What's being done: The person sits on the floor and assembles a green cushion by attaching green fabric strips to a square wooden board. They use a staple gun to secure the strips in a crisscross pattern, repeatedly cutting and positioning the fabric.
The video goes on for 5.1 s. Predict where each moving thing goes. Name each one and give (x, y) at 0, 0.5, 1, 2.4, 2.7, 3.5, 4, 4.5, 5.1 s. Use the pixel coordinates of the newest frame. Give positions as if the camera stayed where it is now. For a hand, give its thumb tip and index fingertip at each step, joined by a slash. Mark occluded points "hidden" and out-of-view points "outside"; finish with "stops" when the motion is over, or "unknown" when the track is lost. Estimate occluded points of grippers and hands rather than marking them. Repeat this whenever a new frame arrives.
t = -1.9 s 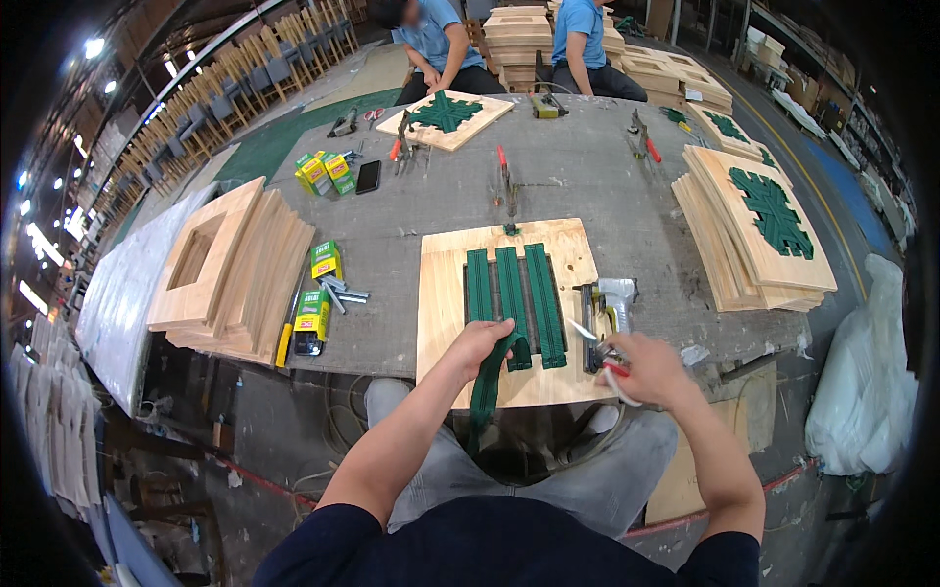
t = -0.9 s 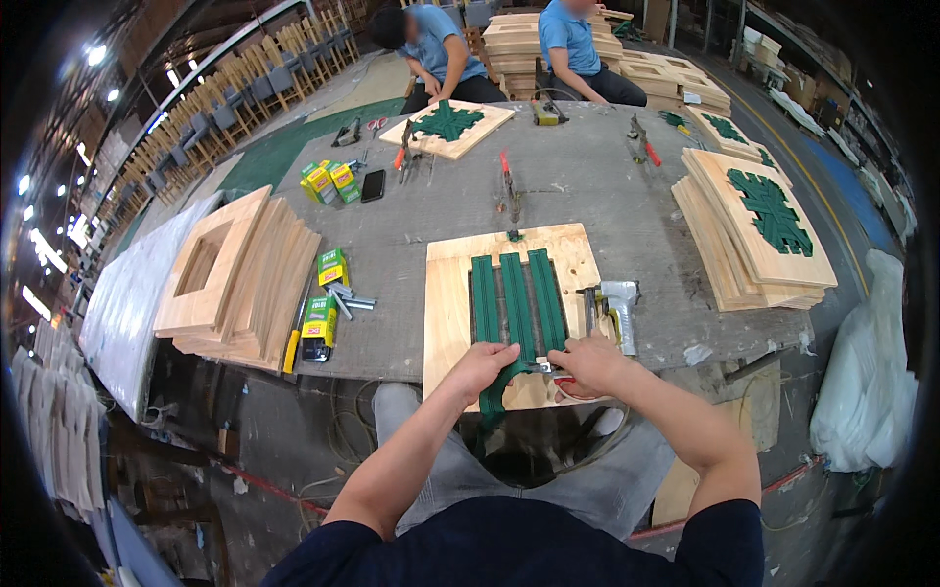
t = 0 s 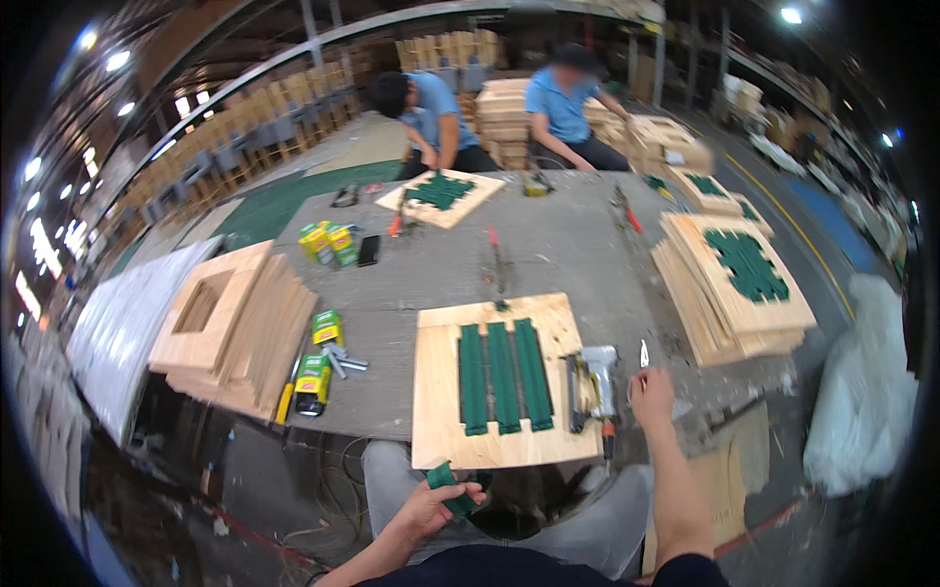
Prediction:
square wooden seat board with green straps: (502, 377) (502, 377) (502, 377) (502, 377) (493, 381) (462, 399) (513, 373) (503, 377) (516, 371)
pneumatic staple gun: (593, 386) (606, 389) (628, 359) (640, 361) stops
long green webbing strap: (457, 490) (449, 481) (474, 418) (484, 417) (479, 433) (461, 503) (404, 428) (419, 482) (434, 493)
left hand: (460, 485)/(464, 477) (451, 462)/(475, 465) (465, 350)/(459, 329) (470, 363)/(467, 336) (465, 361)/(459, 343) (467, 475)/(477, 467) (418, 410)/(438, 407) (425, 466)/(418, 437) (433, 479)/(433, 469)
right hand: (631, 378)/(643, 372) (618, 374)/(634, 359) (647, 351)/(654, 333) (567, 332)/(570, 328) (588, 430)/(602, 417) (535, 452)/(524, 452) (587, 408)/(575, 401) (539, 449)/(526, 456) (538, 466)/(532, 480)

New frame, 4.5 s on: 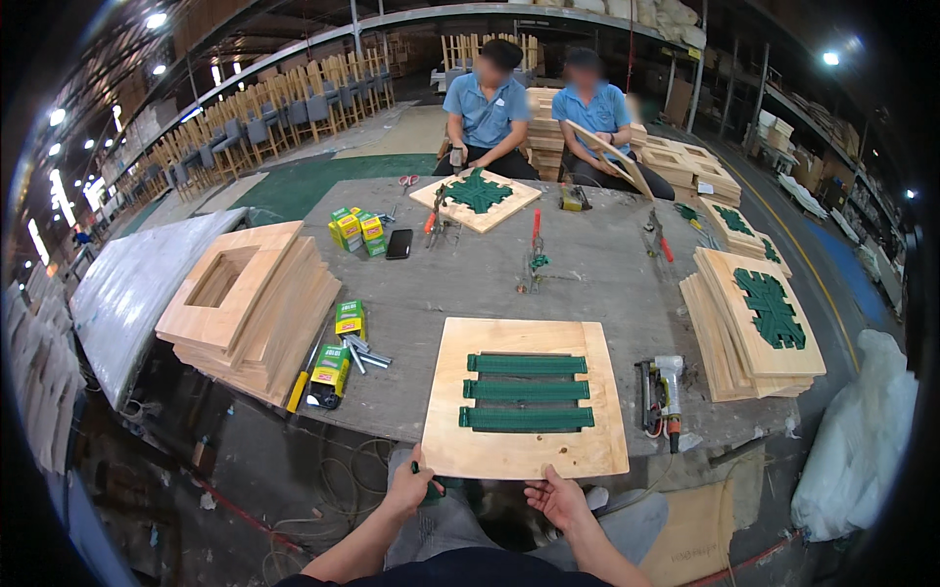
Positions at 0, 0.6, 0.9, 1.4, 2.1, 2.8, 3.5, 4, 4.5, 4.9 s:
square wooden seat board with green straps: (526, 392) (539, 387) (539, 387) (541, 399) (525, 396) (539, 391) (551, 387) stops
long green webbing strap: (427, 487) (442, 500) (472, 451) (473, 439) (471, 424) (469, 441) (530, 446) (520, 465) (527, 447) (516, 428)
red-handled toggle clamp: (535, 249) (535, 249) (535, 249) (535, 249) (547, 289) (533, 268) stops
left hand: (436, 472)/(430, 442) (443, 486)/(442, 476) (485, 403)/(492, 405) (495, 371)/(497, 350) (493, 374)/(497, 352) (488, 361)/(485, 347) (532, 394)/(531, 375) (509, 427)/(517, 409) (519, 414)/(515, 406) (527, 415)/(522, 406)
right hand: (551, 466)/(536, 472) (548, 482)/(539, 495) (551, 447)/(547, 455) (545, 226)/(550, 213) (518, 226)/(526, 228) (583, 439)/(592, 420) (525, 473)/(518, 477) (526, 506)/(526, 510) (539, 476)/(543, 465) (511, 427)/(507, 425)

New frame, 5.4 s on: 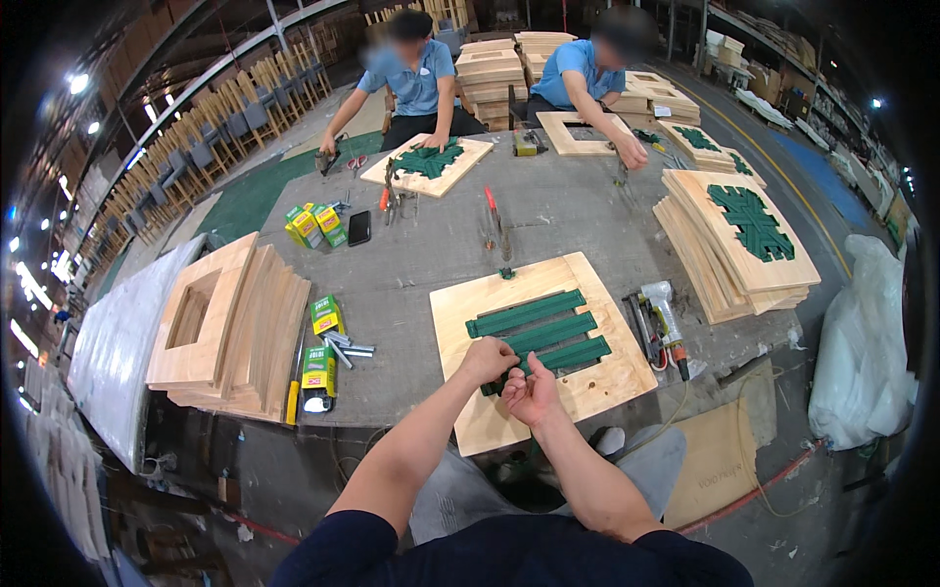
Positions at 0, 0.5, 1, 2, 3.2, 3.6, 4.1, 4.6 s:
long green webbing strap: (514, 370) (513, 376) (503, 349) (500, 345) (504, 353) (512, 372) stops
left hand: (513, 359)/(512, 359) (490, 327)/(489, 321) (490, 328)/(483, 324) (480, 289)/(479, 286) (483, 307)/(480, 309) (484, 314)/(479, 312) (483, 309)/(479, 307) (485, 316)/(481, 307)
right hand: (531, 351)/(518, 362) (526, 406)/(518, 404) (508, 366)/(497, 361) (501, 378)/(500, 368) (498, 401)/(498, 396) (505, 353)/(502, 354) (497, 308)/(497, 301) (497, 308)/(496, 305)

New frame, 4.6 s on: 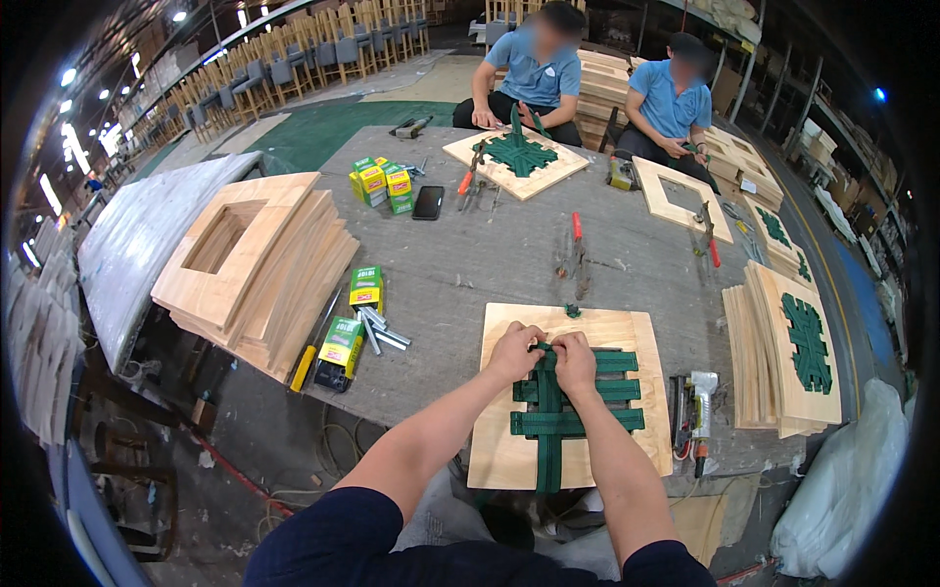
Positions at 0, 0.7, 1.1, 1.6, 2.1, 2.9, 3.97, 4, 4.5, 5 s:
pneumatic staple gun: (693, 415) (693, 415) (693, 415) (693, 415) (698, 413) (692, 413) (564, 363) (563, 364) (560, 364) (567, 367)
long green webbing strap: (549, 411) (550, 414) (550, 426) (550, 428) (556, 425) (549, 427) (554, 437) stops
left hand: (540, 348)/(540, 337) (507, 347)/(515, 333) (554, 380)/(550, 349) (554, 376)/(547, 343) (560, 375)/(553, 344) (551, 375)/(542, 342) (547, 374)/(546, 347) (545, 373)/(546, 347) (540, 373)/(540, 359) (536, 368)/(538, 358)
right hand: (555, 345)/(555, 341) (551, 337)/(553, 336) (550, 335)/(552, 334) (548, 333)/(549, 331) (705, 398)/(717, 402) (710, 376)/(706, 387) (554, 336)/(559, 342) (552, 336)/(558, 342) (547, 338)/(551, 343) (552, 341)/(559, 345)

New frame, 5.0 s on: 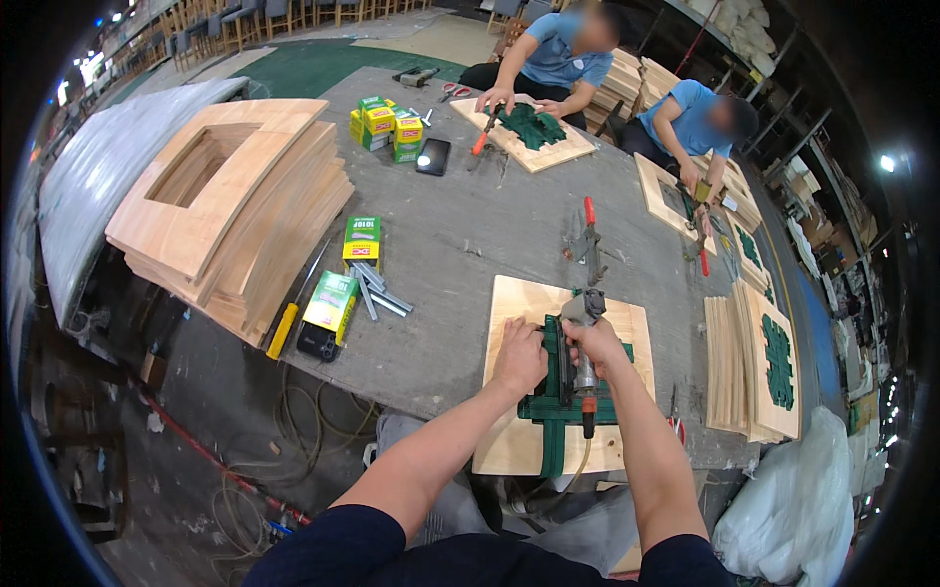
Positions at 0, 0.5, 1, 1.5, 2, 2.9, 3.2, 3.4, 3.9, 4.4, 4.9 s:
pneumatic staple gun: (580, 352) (608, 367) (635, 375) (638, 377) (638, 377) (638, 377) (638, 377) (638, 377) (638, 377) (638, 377) (646, 382)
long green webbing strap: (554, 418) (556, 406) (540, 421) (547, 466) (542, 449) (538, 468) (537, 470) (534, 459) (529, 427) (528, 425) (541, 425)
left hand: (540, 347)/(542, 337) (546, 450)/(550, 453) (543, 482)/(533, 471) (548, 547)/(525, 555) (525, 469)/(564, 441) (521, 469)/(564, 460) (522, 473)/(563, 463) (523, 475)/(563, 462) (535, 478)/(522, 470) (528, 464)/(524, 442) (536, 459)/(538, 440)
right hand: (562, 322)/(567, 327) (606, 329)/(603, 335) (638, 353)/(649, 360) (557, 444)/(529, 449) (536, 469)/(524, 476) (538, 492)/(527, 502) (532, 496)/(521, 506) (522, 487)/(514, 498) (515, 468)/(508, 468) (606, 441)/(603, 435) (651, 378)/(662, 368)

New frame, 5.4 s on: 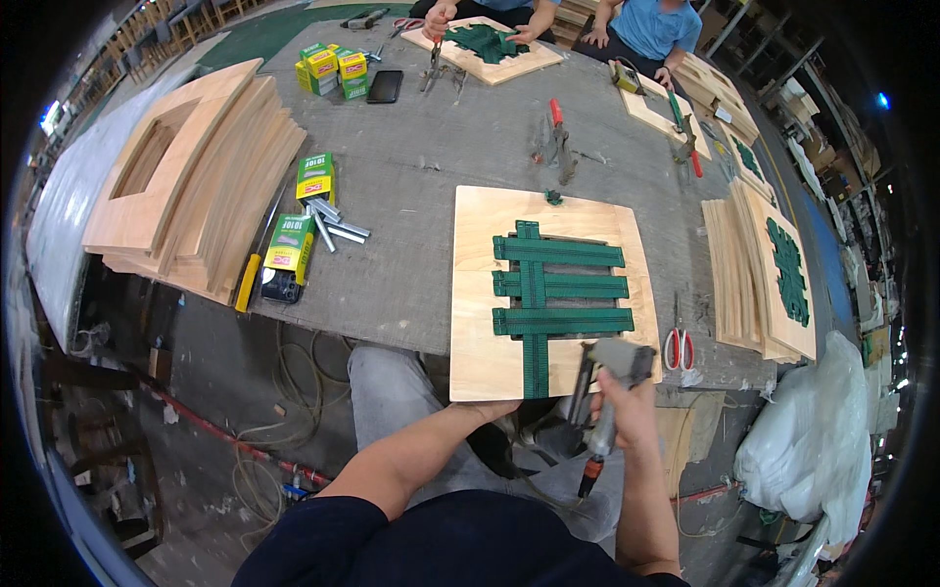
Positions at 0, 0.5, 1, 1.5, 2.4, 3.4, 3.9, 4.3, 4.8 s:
pneumatic staple gun: (607, 399) (572, 403) (561, 403) (590, 412) (574, 394) (555, 392) (609, 366) (632, 327) (627, 329)
long green webbing strap: (535, 346) (536, 345) (537, 343) (538, 345) (502, 350) (504, 348) (534, 346) stops
left hand: (528, 381)/(526, 359) (520, 372)/(530, 356) (530, 380)/(526, 363) (538, 389)/(530, 382) (534, 293)/(539, 316) (532, 293)/(540, 315) (538, 369)/(526, 362) (534, 376)/(533, 360) (532, 377)/(529, 363)
right hand: (602, 369)/(606, 360) (553, 381)/(557, 380) (541, 380)/(545, 380) (577, 383)/(580, 383) (555, 370)/(560, 369) (531, 375)/(541, 359) (618, 331)/(613, 331) (636, 290)/(628, 295) (666, 328)/(674, 334)

